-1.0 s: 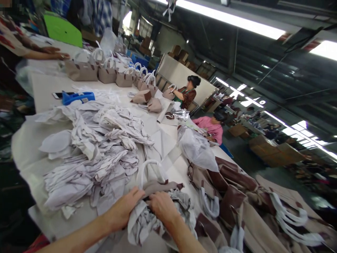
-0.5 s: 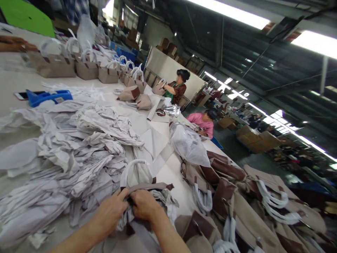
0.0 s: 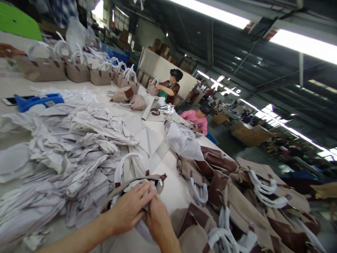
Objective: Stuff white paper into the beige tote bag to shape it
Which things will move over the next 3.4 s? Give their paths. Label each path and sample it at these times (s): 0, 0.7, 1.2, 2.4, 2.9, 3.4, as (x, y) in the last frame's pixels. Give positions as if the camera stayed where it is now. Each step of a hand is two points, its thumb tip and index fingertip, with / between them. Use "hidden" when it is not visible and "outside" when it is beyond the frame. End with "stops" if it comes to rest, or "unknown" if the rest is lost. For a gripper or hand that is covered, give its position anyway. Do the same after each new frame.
beige tote bag: (134, 216) (130, 217) (135, 245) (122, 251) outside outside
crumpled white paper wad: (136, 197) (128, 203) (144, 218) (130, 229) (135, 232) outside
left hand: (136, 214)/(153, 195) (145, 208)/(149, 206) (124, 221)/(125, 220) (93, 223)/(97, 232) (145, 246)/(145, 247) outside

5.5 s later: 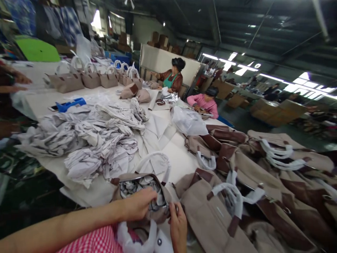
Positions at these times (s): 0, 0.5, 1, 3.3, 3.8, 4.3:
beige tote bag: (141, 209) (139, 202) (142, 200) (152, 174) (150, 145) (147, 105)
left hand: (144, 209)/(152, 209) (158, 213)/(159, 213) (167, 214)/(165, 215) (152, 188)/(163, 174) unknown

